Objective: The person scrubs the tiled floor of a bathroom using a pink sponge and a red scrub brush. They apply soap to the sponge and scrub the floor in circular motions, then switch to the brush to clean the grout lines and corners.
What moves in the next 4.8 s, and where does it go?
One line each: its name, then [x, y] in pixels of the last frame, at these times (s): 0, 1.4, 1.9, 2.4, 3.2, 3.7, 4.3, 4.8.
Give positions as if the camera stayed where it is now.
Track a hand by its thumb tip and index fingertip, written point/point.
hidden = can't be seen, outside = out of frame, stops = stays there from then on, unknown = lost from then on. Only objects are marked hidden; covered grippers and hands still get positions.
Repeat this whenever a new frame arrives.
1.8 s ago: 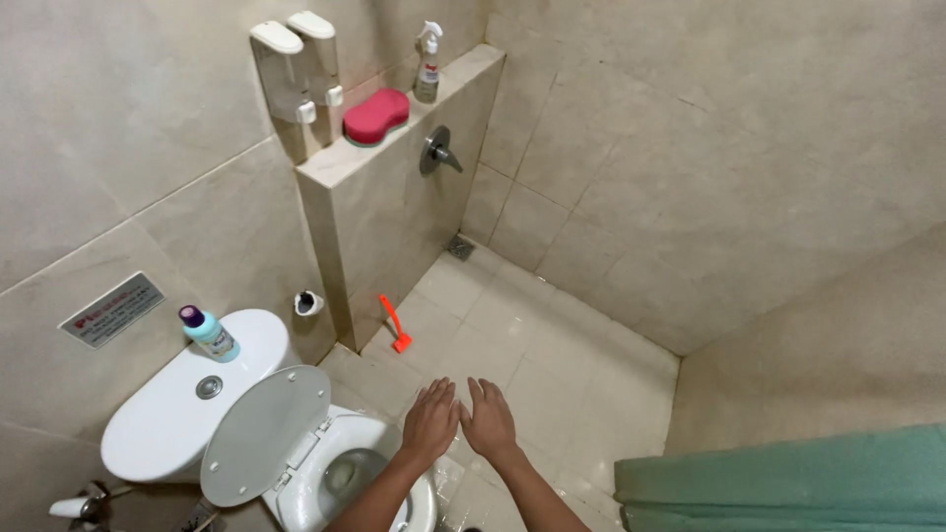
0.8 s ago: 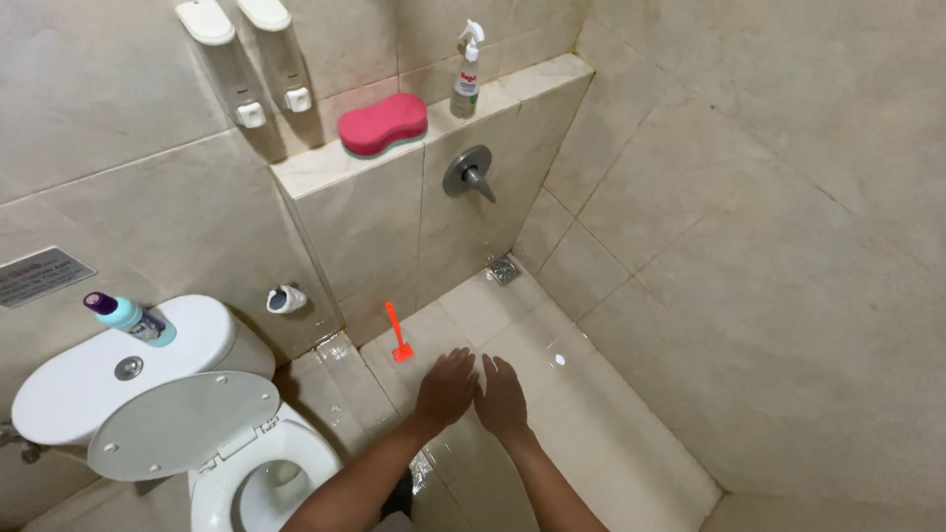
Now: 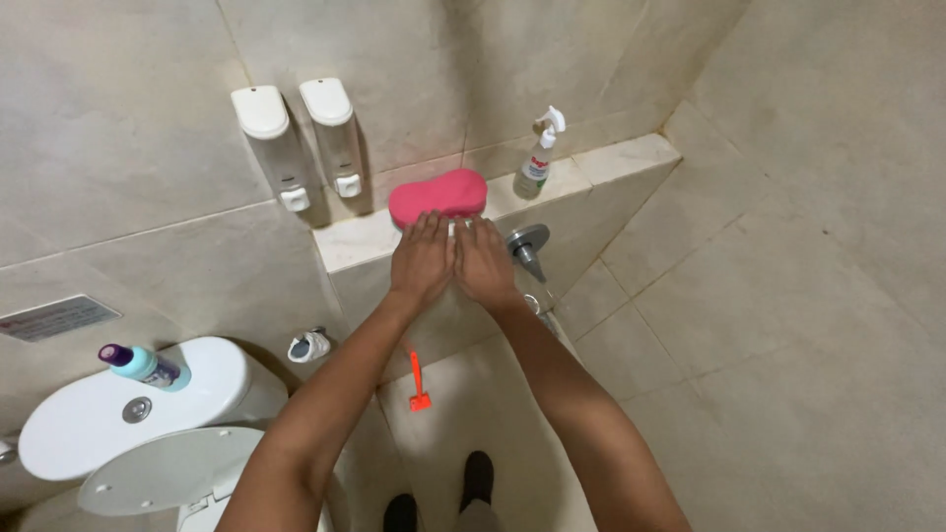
pink and green sponge: [438, 198] [422, 229] [428, 244] [468, 288] [519, 378] stops
left hand: [451, 239]/[441, 215] [409, 252]/[394, 216] [391, 259]/[391, 230] [409, 298]/[397, 276] [443, 329]/[424, 298] [450, 328]/[431, 298] [439, 308]/[420, 276] [443, 296]/[427, 268]
right hand: [453, 240]/[458, 216] [422, 239]/[411, 215] [422, 253]/[410, 230] [432, 280]/[436, 252] [450, 332]/[450, 290] [461, 327]/[456, 289] [450, 308]/[447, 271] [450, 297]/[448, 260]

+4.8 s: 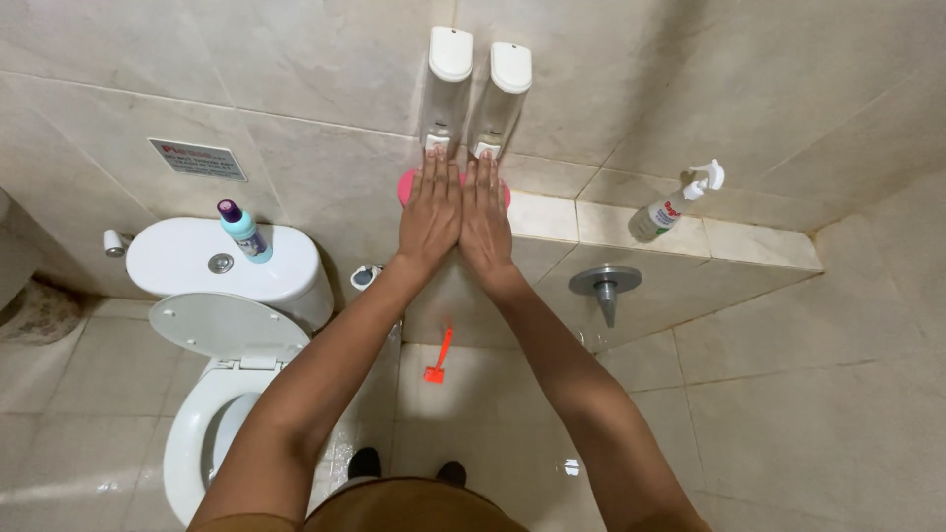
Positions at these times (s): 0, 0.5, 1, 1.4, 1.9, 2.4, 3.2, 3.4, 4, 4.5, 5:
pink and green sponge: [455, 191] [455, 191] [455, 191] [455, 191] [455, 191] [455, 191] [455, 191] [455, 191] [455, 191] [484, 297] [490, 295]
left hand: [455, 196]/[450, 162] [454, 198]/[448, 164] [433, 192]/[432, 161] [430, 186]/[411, 169] [436, 187]/[420, 158] [441, 195]/[425, 166] [428, 195]/[418, 176] [429, 203]/[417, 175] [424, 219]/[414, 198] [488, 277]/[469, 226] [498, 293]/[485, 237]
right hand: [462, 201]/[474, 161] [461, 208]/[469, 169] [459, 195]/[467, 182] [482, 193]/[494, 200] [492, 199]/[514, 174] [485, 203]/[511, 176] [476, 206]/[500, 186] [478, 211]/[496, 189] [485, 225]/[502, 209] [499, 289]/[544, 249] [495, 293]/[528, 246]

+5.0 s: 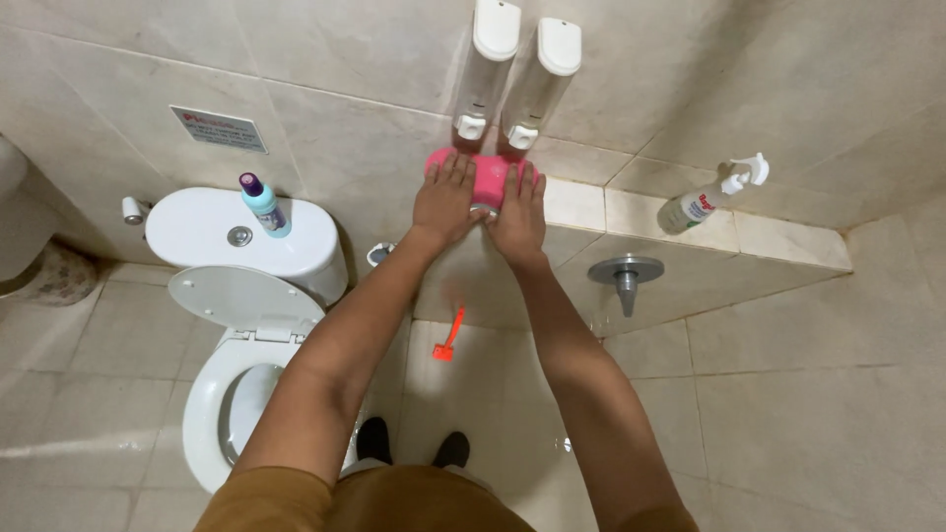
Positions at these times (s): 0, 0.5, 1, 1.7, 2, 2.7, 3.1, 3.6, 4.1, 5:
pink and green sponge: [486, 180] [475, 197] [451, 213] [458, 211] [456, 209] [409, 212] [404, 212] [393, 205] [390, 208] [569, 241]
left hand: [488, 215]/[472, 160] [471, 227]/[460, 181] [467, 250]/[468, 201] [460, 253]/[465, 201] [447, 232]/[439, 179] [416, 237]/[408, 186] [402, 252]/[411, 205] [416, 252]/[423, 200] [391, 230]/[395, 189] [523, 245]/[543, 232]
right hand: [484, 217]/[514, 166] [486, 236]/[506, 181] [471, 246]/[488, 195] [479, 250]/[497, 195] [472, 247]/[492, 192] [436, 253]/[450, 198] [436, 253]/[450, 197] [437, 248]/[449, 193] [431, 236]/[446, 194] [586, 272]/[624, 263]

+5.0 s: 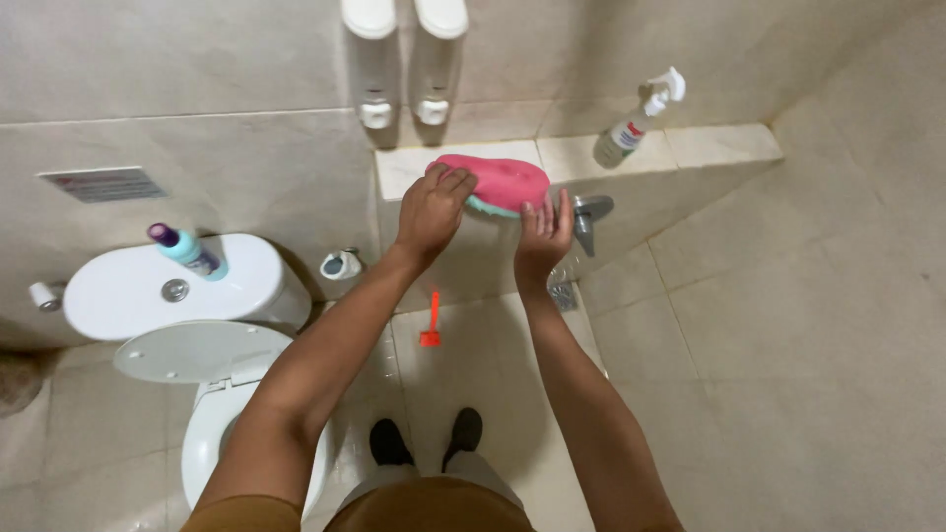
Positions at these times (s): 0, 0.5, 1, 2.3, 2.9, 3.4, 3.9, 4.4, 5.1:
pink and green sponge: [492, 183] [637, 287] [657, 325] [628, 475] [623, 483] [622, 452] [623, 495] [645, 483] [651, 502]
left hand: [457, 196]/[473, 178] [596, 276]/[601, 272] [604, 320]/[606, 307] [596, 474]/[613, 470] [612, 491]/[632, 494] [605, 453]/[624, 454] [590, 462]/[617, 466] [586, 462]/[604, 457] [582, 467]/[606, 454]
right hand: [525, 206]/[558, 188] [603, 287]/[640, 306] [646, 324]/[687, 336] [607, 476]/[636, 480] [600, 491]/[625, 495] [602, 457]/[620, 457] [605, 496]/[631, 496] [630, 472]/[654, 483] [638, 490]/[663, 506]

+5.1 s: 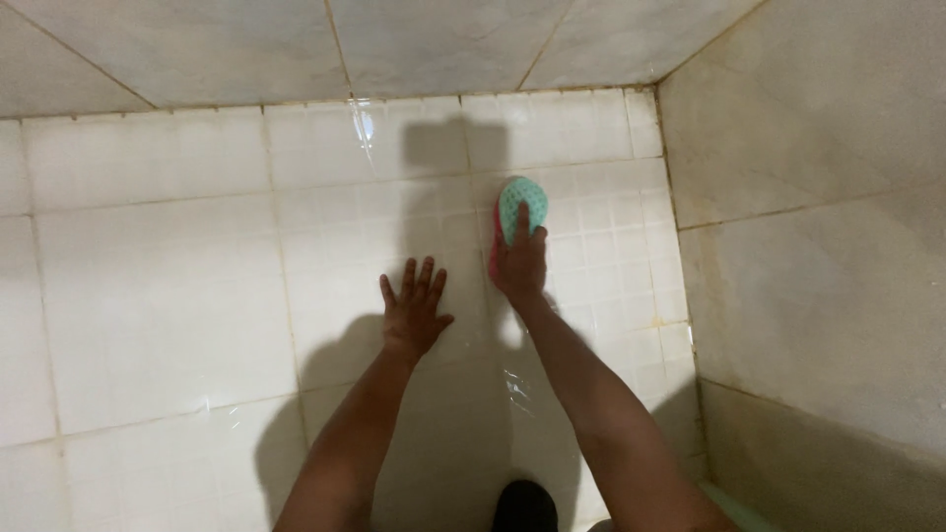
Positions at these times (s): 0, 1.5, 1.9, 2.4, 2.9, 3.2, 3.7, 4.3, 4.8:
pink and green sponge: [519, 220] [512, 228] [523, 228] [492, 259] [480, 264] [465, 276] [473, 253] [494, 245] [417, 275]
left hand: [453, 318]/[441, 269] [439, 323]/[436, 265] [441, 322]/[440, 265] [441, 319]/[441, 264] [446, 292]/[444, 238] [449, 287]/[444, 263] [461, 270]/[468, 248] [483, 243]/[492, 219] [408, 298]/[400, 246]
right hand: [498, 234]/[526, 203] [505, 249]/[526, 211] [496, 230]/[515, 194] [469, 268]/[470, 238] [491, 271]/[481, 240] [473, 260]/[473, 252] [476, 273]/[478, 239] [493, 265]/[497, 226] [427, 296]/[413, 261]

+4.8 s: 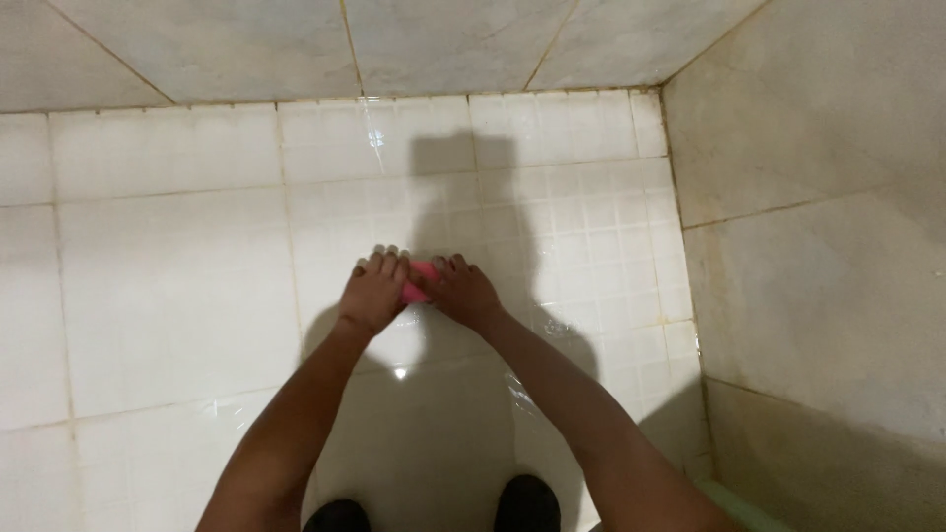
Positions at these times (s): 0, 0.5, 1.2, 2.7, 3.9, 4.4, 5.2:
pink and green sponge: [417, 281] [450, 286] [450, 302] [435, 249] [425, 246] [423, 245] [409, 191]
left hand: [408, 303]/[400, 253] [436, 286]/[434, 272] [438, 299]/[433, 287] [419, 266]/[432, 230] [419, 268]/[415, 235] [416, 271]/[415, 236] [402, 212]/[399, 182]
right hand: [426, 302]/[413, 267] [460, 296]/[448, 269] [459, 301]/[452, 280] [434, 300]/[435, 257] [446, 271]/[428, 245] [438, 270]/[421, 244] [429, 218]/[412, 191]

